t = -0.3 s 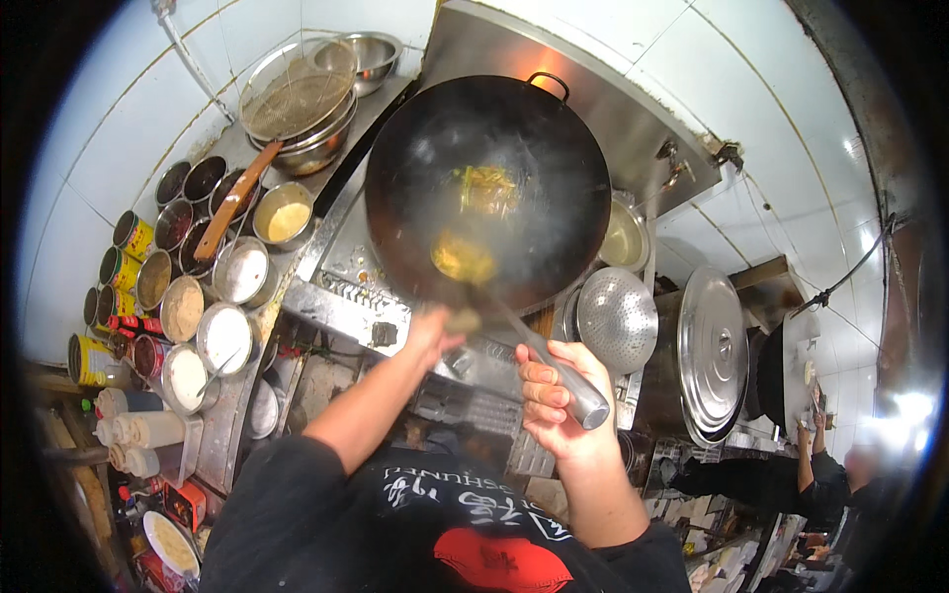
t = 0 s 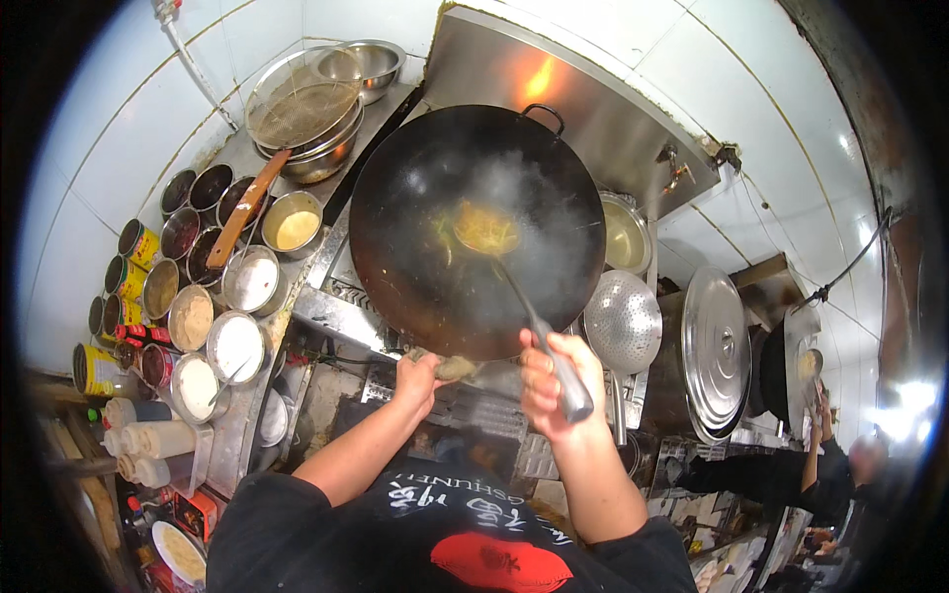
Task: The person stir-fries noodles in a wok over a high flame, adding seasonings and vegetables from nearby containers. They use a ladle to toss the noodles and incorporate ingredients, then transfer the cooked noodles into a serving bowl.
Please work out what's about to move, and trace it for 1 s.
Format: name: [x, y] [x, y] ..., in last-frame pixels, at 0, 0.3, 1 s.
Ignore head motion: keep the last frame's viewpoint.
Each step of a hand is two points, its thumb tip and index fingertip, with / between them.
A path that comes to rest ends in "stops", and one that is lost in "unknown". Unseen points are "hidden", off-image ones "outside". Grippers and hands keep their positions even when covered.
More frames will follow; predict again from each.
large black wok: [477, 231] [473, 251] [483, 344]
long-handled metal ladle: [517, 294] [563, 349] outside
brownish cloth rag: [449, 366] [437, 387] [400, 427]
yellow stir-fried food: [485, 228] [542, 258] outside
left hand: [436, 362]/[441, 354] [427, 378]/[431, 374] [441, 445]/[428, 425]
right hand: [562, 339]/[528, 338] [612, 496]/[583, 475] outside

